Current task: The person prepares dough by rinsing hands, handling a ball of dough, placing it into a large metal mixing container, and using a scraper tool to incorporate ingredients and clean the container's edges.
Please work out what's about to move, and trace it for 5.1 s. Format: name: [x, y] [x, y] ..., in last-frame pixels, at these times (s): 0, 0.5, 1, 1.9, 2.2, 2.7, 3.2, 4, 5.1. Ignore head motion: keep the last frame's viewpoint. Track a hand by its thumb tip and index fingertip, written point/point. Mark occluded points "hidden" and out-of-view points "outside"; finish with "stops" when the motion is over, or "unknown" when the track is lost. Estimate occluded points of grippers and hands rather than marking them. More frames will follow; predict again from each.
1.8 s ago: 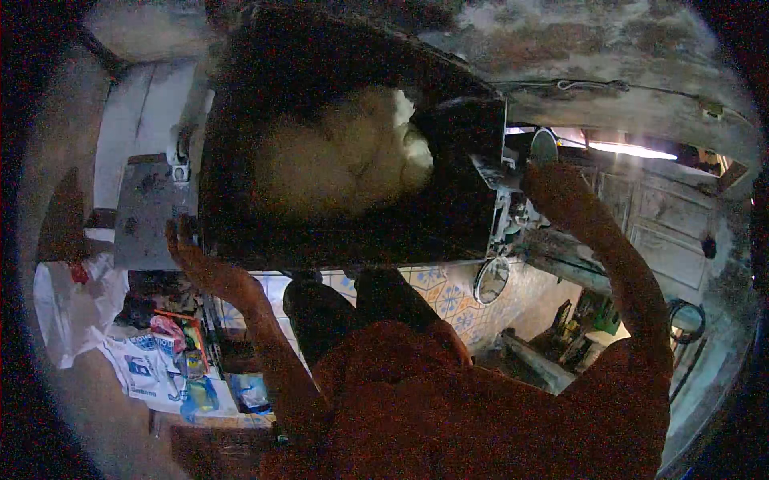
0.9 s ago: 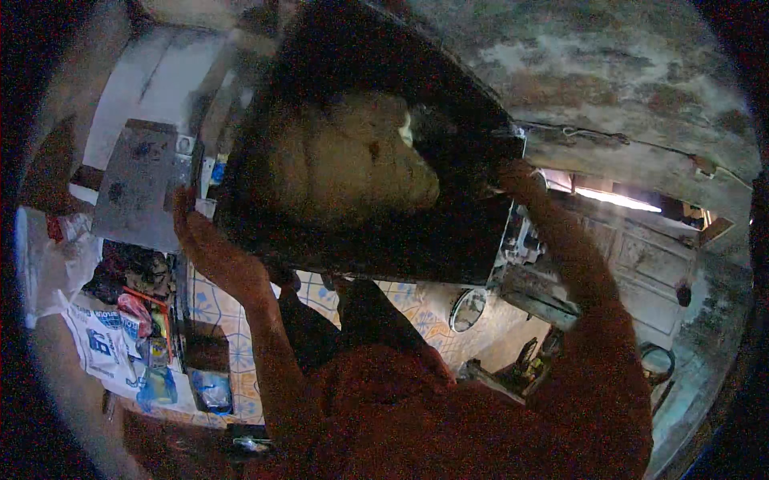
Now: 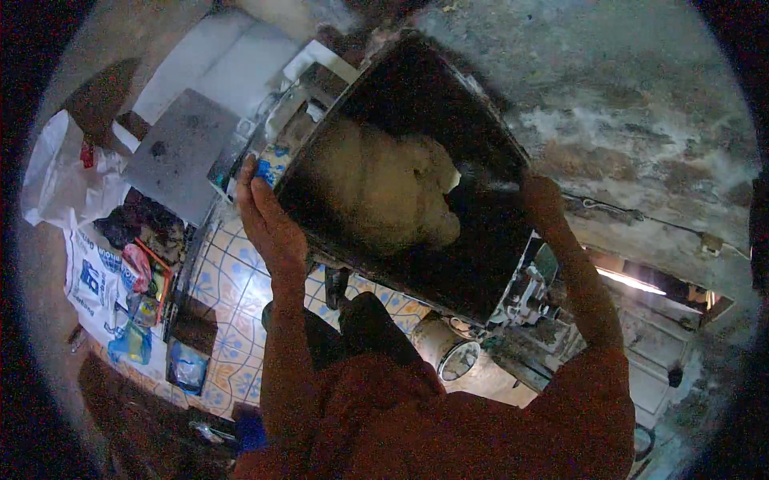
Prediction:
metal scraper with wooden handle: [495, 186] [488, 187] [470, 189] [497, 235] [304, 300] [170, 242] [133, 237] [143, 244] hidden
left hand: [259, 179]/[250, 160] [254, 177]/[253, 159] [253, 175]/[251, 155] [238, 250]/[230, 237] [263, 362]/[261, 360] [263, 394]/[263, 391] [302, 396]/[304, 393] [198, 343]/[199, 336] [287, 150]/[257, 144]
right hand: [521, 186]/[525, 177] [518, 191]/[520, 178] [493, 202]/[497, 188] [502, 259]/[507, 274] [340, 307]/[346, 286] [181, 245]/[184, 225] [148, 236]/[145, 224] [243, 277]/[247, 274] [450, 251]/[453, 240]

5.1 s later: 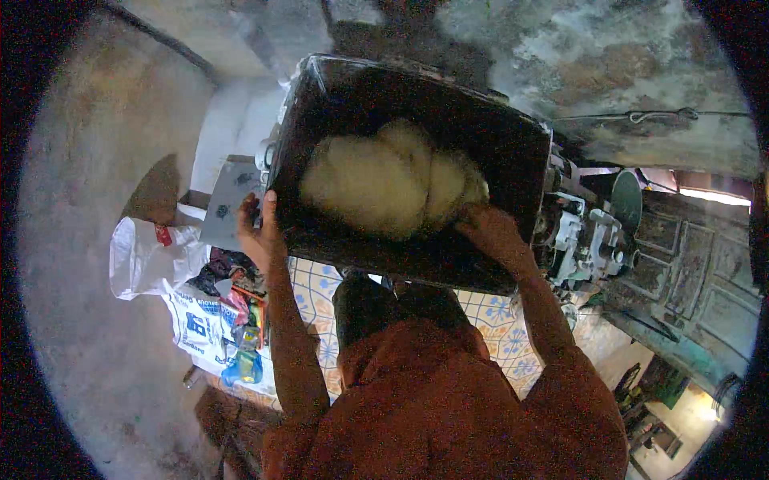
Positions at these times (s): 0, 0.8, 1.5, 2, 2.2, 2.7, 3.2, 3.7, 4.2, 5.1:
large lump of dough: [390, 182] [379, 181] [380, 185] [379, 170] [386, 183] [388, 173] [387, 186] [382, 172] [381, 178] [378, 186]
right hand: [461, 221]/[465, 209] [457, 211]/[458, 197] [460, 181]/[458, 174] [425, 214]/[417, 201] [455, 208]/[452, 199] [442, 240]/[429, 228] [429, 197]/[422, 192] [482, 207]/[485, 199] [463, 223]/[461, 209] [456, 191]/[440, 175]

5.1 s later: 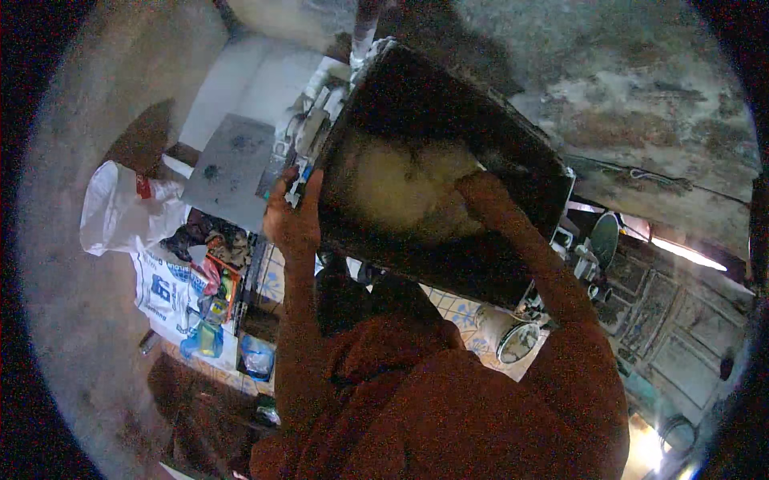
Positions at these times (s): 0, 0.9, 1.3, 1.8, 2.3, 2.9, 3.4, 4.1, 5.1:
right hand: [474, 206]/[462, 188] [478, 241]/[480, 233] [472, 236]/[474, 228] [453, 247]/[444, 234] [478, 207]/[479, 198] [431, 241]/[412, 229] [464, 276]/[468, 249] [495, 204]/[496, 197] [468, 242]/[464, 211]

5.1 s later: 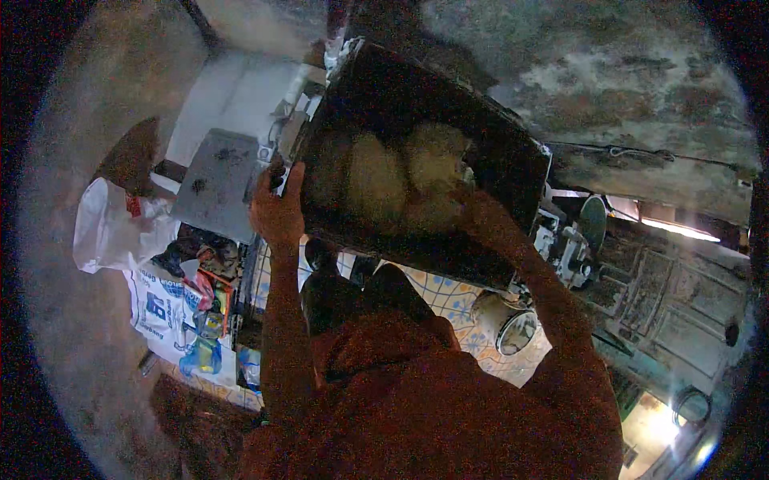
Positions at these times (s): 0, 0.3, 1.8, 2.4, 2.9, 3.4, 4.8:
gray metal mixer lid: [219, 182] [219, 182] [228, 197] [214, 191] [154, 139] [94, 198] [464, 231]
left hand: [300, 167]/[279, 166] [308, 162]/[293, 164] [326, 408]/[328, 406] [310, 400]/[313, 398] [278, 382]/[276, 378] [193, 319]/[193, 310] [354, 239]/[269, 209]
right hand: [452, 226]/[445, 197] [524, 179]/[521, 173] [263, 217]/[269, 221] [232, 202]/[235, 199] [157, 200]/[167, 171] [107, 289]/[98, 235] [505, 316]/[533, 319]

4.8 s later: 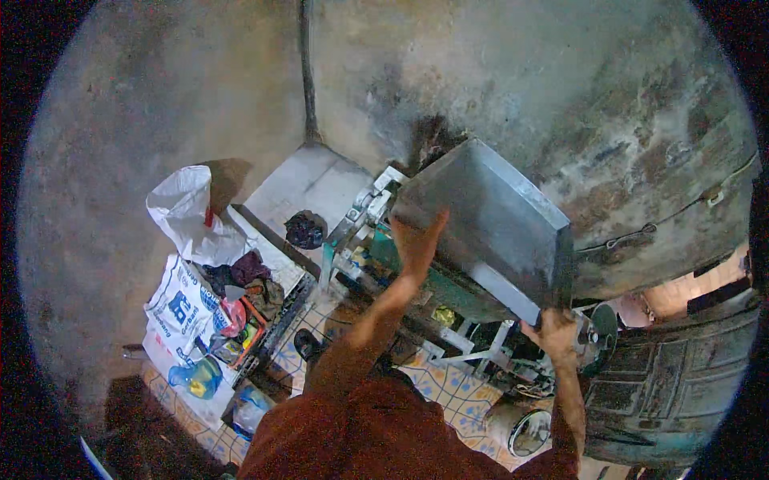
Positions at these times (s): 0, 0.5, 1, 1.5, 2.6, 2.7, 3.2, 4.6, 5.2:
gray metal mixer lid: [487, 228] [457, 217] [438, 206] hidden hidden hidden hidden hidden hidden
black plastic bag: [305, 229] [305, 229] [305, 229] [307, 243] [257, 267] stops
maroon cloth: [249, 268] [249, 268] [249, 268] [249, 268] hidden hidden hidden hidden [234, 280]
left hand: [429, 220]/[381, 203] [381, 249]/[355, 230] [305, 316]/[299, 312] [302, 422]/[301, 422] [314, 395]/[318, 399] [289, 394]/[297, 395] [264, 378]/[274, 377] [308, 436]/[320, 436] [251, 343]/[255, 345]
right hand: [520, 317]/[541, 311] [483, 312]/[492, 304] [319, 297]/[325, 288] [307, 253]/[309, 233] [246, 257]/[242, 248] [250, 262]/[251, 259] [266, 298]/[268, 293] [266, 310]/[266, 297] [238, 283]/[230, 267]

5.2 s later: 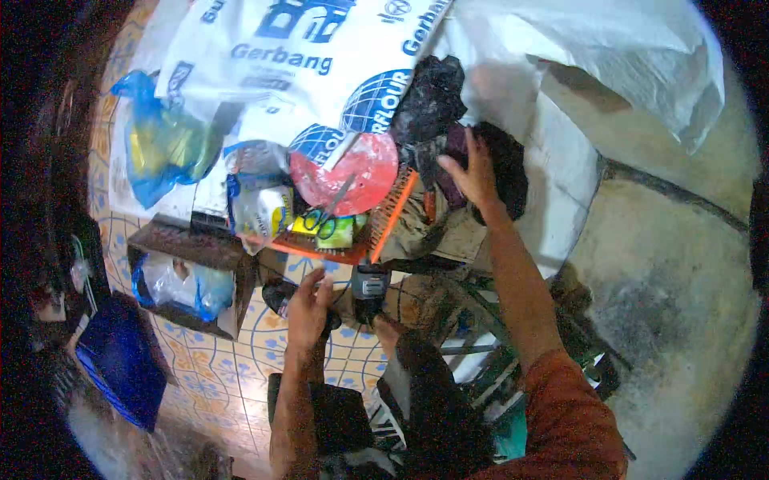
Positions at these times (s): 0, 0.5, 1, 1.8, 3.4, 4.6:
black plastic bag: [502, 168] [502, 168] [502, 168] [451, 176] [475, 286] [475, 286]
maroon cloth: [454, 162] [442, 157] [468, 175] [552, 152] [177, 337] [131, 337]
left hand: [331, 278]/[324, 269] [436, 189]/[421, 177] [491, 220]/[456, 186] [447, 183]/[431, 179] outside/[190, 469] unknown
right hand: [441, 160]/[468, 126] [448, 152]/[469, 137] [500, 175]/[499, 167] [623, 174]/[624, 154] [138, 469]/[146, 417] unknown

